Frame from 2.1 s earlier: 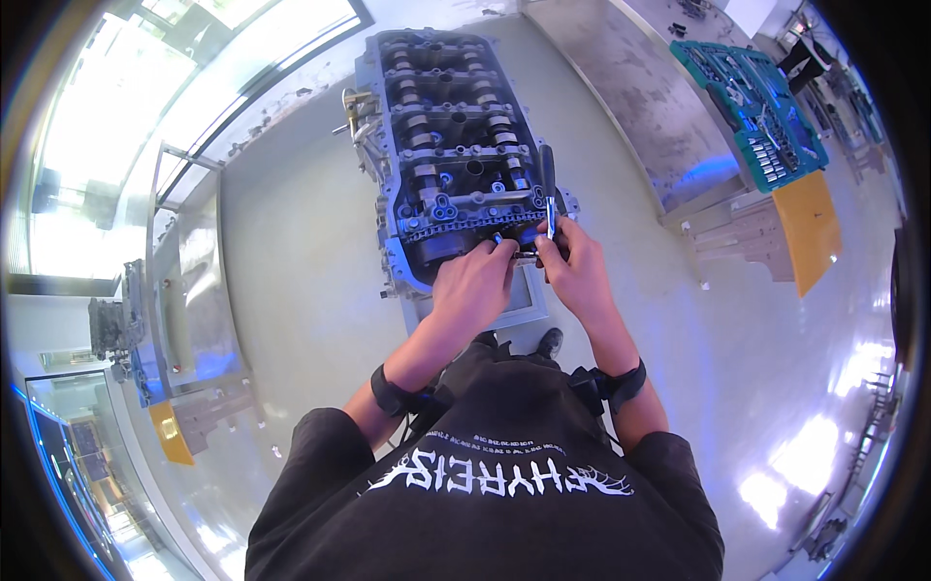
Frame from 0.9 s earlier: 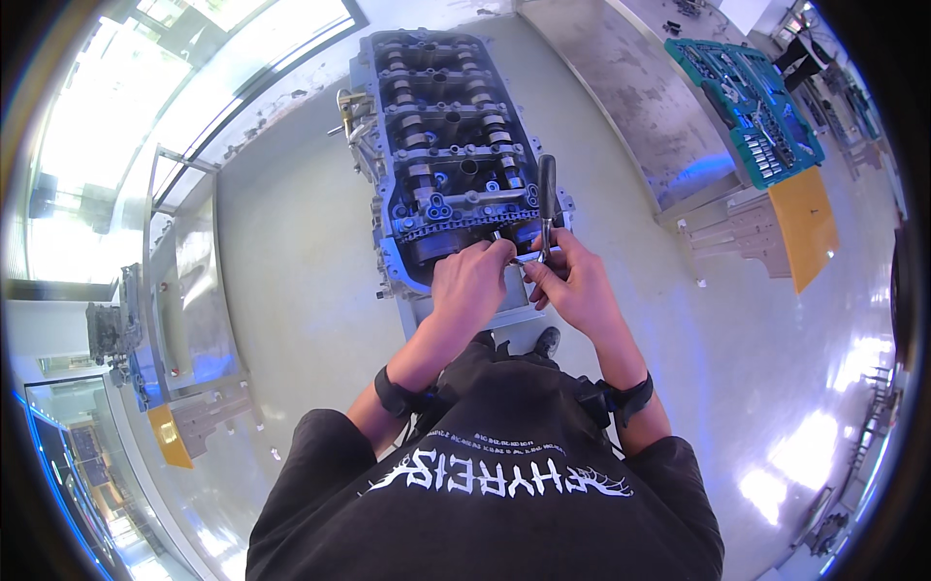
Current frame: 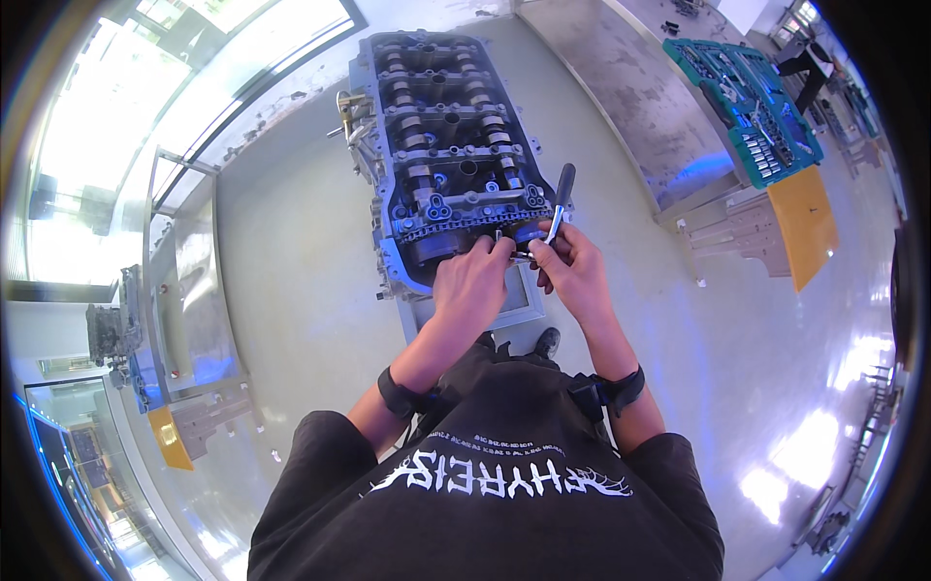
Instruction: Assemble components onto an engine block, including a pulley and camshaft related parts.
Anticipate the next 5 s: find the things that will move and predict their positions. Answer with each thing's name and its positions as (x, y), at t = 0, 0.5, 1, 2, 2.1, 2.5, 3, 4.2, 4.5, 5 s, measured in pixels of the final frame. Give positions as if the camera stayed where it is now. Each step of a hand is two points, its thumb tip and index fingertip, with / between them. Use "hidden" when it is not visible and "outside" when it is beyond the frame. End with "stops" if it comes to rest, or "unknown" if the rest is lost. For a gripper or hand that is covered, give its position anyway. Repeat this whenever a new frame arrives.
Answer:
ratchet wrench with black handle and extension: (557, 215) (563, 239) (614, 280) (787, 245) (784, 218) (769, 173) (763, 103) (693, 30) (682, 42) (681, 41)
small metal chain guide bracket: hidden hidden hidden (677, 26) (677, 26) (677, 26) (677, 26) (616, 25) (600, 43) (610, 37)
left hand: (501, 259)/(505, 247) (500, 257)/(501, 237) (533, 268)/(551, 240) (750, 230)/(755, 224) (747, 219)/(750, 214) (738, 159)/(737, 157) (747, 80)/(750, 77) (623, 22)/(619, 23) (604, 36)/(599, 41) (615, 31)/(612, 34)
right hand: (536, 239)/(539, 227) (529, 270)/(540, 250) (573, 297)/(588, 281) (770, 251)/(777, 242) (772, 232)/(776, 226) (770, 170)/(771, 163) (767, 96)/(753, 82) (672, 23)/(676, 26) (658, 35)/(661, 35) (664, 35)/(665, 34)

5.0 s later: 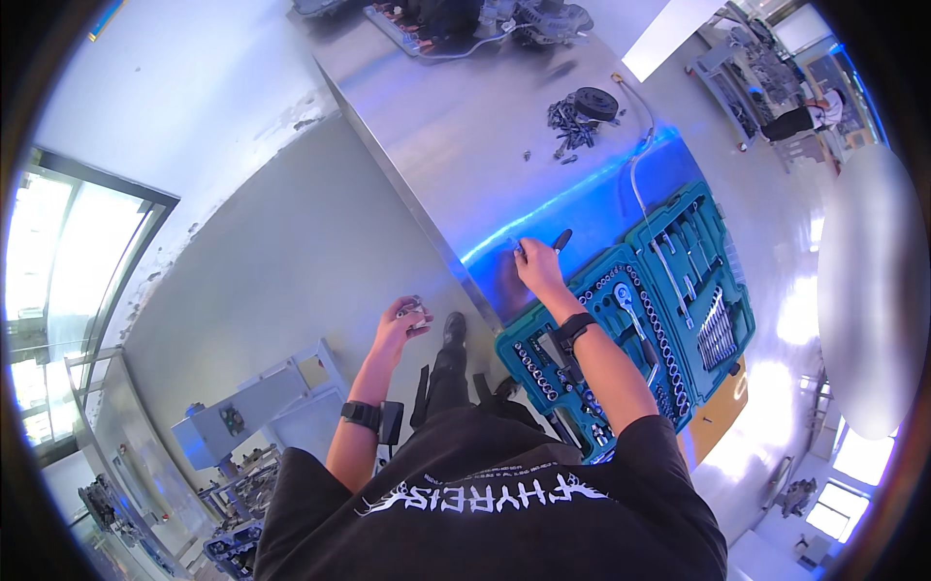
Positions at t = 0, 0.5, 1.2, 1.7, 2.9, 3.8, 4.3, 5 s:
ratchet wrench with black handle and extension: (550, 253) (569, 343) (488, 577) outside outside outside outside outside
small metal chain guide bracket: (415, 314) (424, 397) outside outside outside outside outside outside
left hand: (420, 308)/(419, 296) (440, 399)/(443, 384) outside outside outside outside outside outside
right hand: (518, 246)/(521, 241) (551, 358)/(544, 347) outside outside outside stops

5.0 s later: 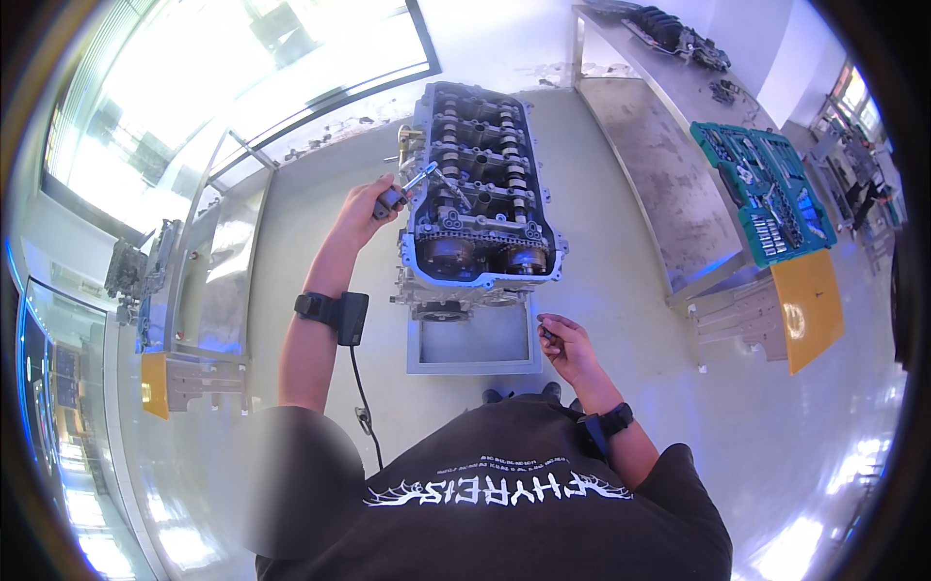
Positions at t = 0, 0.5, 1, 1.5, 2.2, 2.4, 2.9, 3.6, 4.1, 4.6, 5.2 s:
small metal chain guide bracket: (383, 206) (392, 212) (392, 200) (380, 189) (461, 312) (480, 308) (482, 300) (500, 235) (481, 235) (495, 231) (503, 233)
short dark bolt: (543, 327) (543, 333) (544, 334) (548, 333) (521, 313) (505, 304) (504, 307) (530, 343) (539, 345) (498, 339) (529, 314)
left hand: (390, 170)/(398, 184) (400, 176)/(408, 190) (396, 164)/(408, 177) (370, 163)/(383, 170) (461, 300)/(468, 289) (477, 305)/(480, 286) (481, 304)/(474, 275) (487, 237)/(491, 222) (478, 237)/(482, 217) (493, 240)/(498, 215) (504, 241)/(509, 219)
right hand: (549, 316)/(542, 314) (549, 322)/(542, 319) (550, 323)/(543, 320) (555, 322)/(548, 319) (519, 304)/(520, 318) (504, 301)/(499, 303) (499, 305)/(501, 301) (539, 344)/(528, 339) (548, 334)/(542, 336) (505, 333)/(497, 331) (543, 305)/(535, 299)

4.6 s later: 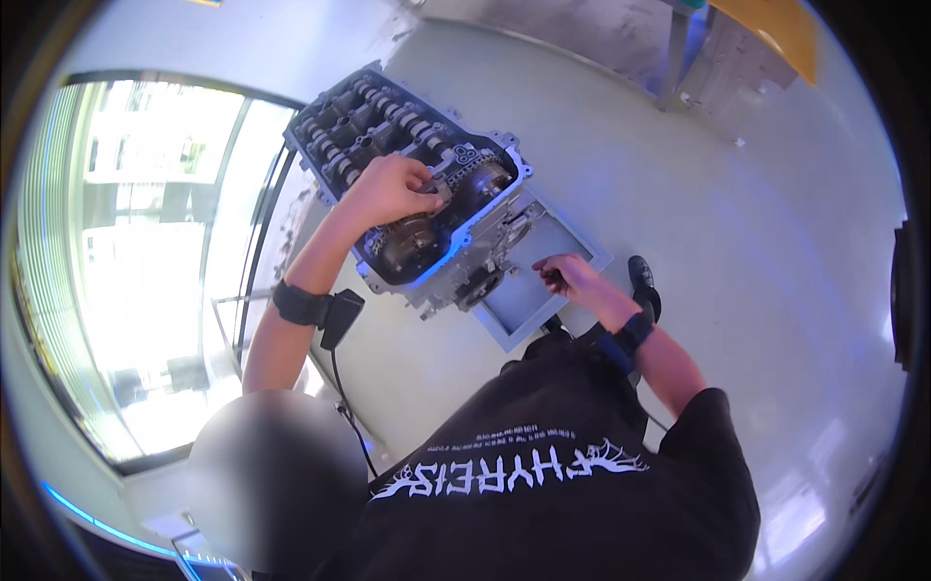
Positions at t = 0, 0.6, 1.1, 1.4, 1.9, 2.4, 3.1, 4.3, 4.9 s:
small metal chain guide bracket: (435, 189) (443, 184) (446, 176) (436, 176) (431, 171) (432, 173) (434, 172) (453, 170) (421, 222)
short dark bolt: (541, 270) (521, 238) (489, 211) (500, 218) (490, 225) (493, 233) (469, 202) (525, 196) (735, 70)
left hand: (439, 198)/(426, 172) (449, 188)/(436, 167) (443, 187)/(427, 169) (439, 185)/(420, 167) (434, 182)/(419, 160) (429, 177)/(416, 158) (434, 185)/(421, 161) (449, 194)/(437, 174) (427, 229)/(412, 217)
right hand: (542, 259)/(534, 264) (542, 209)/(532, 209) (504, 197)/(496, 191) (508, 203)/(498, 197) (500, 215)/(490, 207) (504, 229)/(495, 217) (472, 202)/(475, 194) (544, 179)/(541, 180) (732, 68)/(732, 74)

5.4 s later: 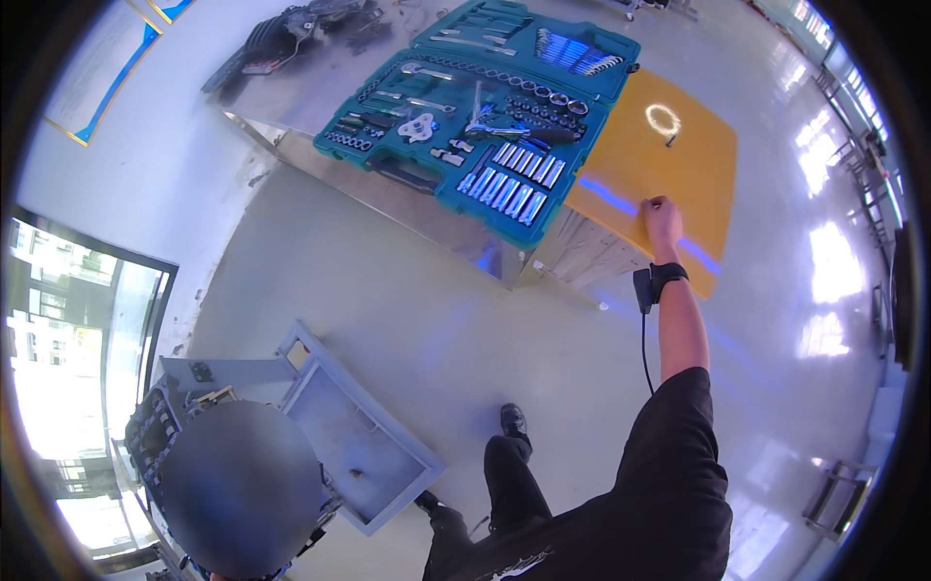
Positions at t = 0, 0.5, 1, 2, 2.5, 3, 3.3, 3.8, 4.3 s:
small metal chain guide bracket: (239, 569) (238, 574) (239, 563) (233, 547) (225, 540) stops
small steel mounting bolt: hidden hidden (354, 545) outside stops
left hand: (241, 572)/(223, 552) (244, 572)/(235, 567) (246, 567)/(231, 555) (235, 552)/(221, 540) (231, 547)/(216, 531) (230, 546)/(215, 528) (230, 548)/(215, 533) (230, 546)/(215, 530) (230, 549)/(219, 536)
right hand: (646, 197)/(654, 200) (634, 250)/(626, 246) (352, 536)/(350, 532) outside stops

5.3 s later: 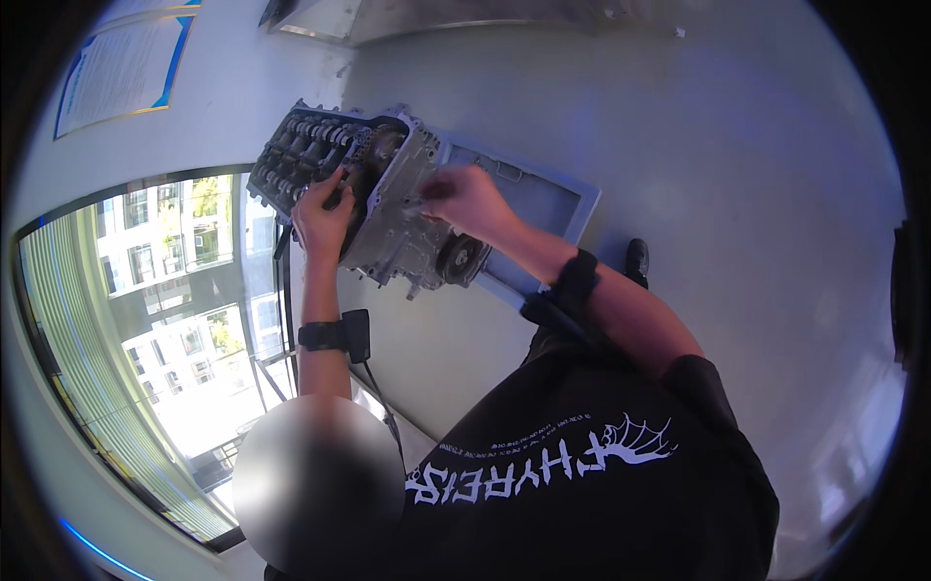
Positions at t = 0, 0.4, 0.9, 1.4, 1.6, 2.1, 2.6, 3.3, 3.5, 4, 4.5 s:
small steel mounting bolt: (417, 202) (371, 176) (377, 177) (365, 168) (364, 167) (361, 168) (363, 169) (366, 167) (368, 167) (372, 167) (377, 167)
right hand: (426, 202)/(420, 193) (377, 180)/(379, 172) (389, 183)/(384, 179) (379, 179)/(372, 166) (374, 179)/(366, 155) (371, 173)/(365, 154) (374, 172)/(367, 152) (370, 171)/(367, 153) (373, 168)/(369, 150) (378, 168)/(379, 167) (379, 167)/(382, 165)

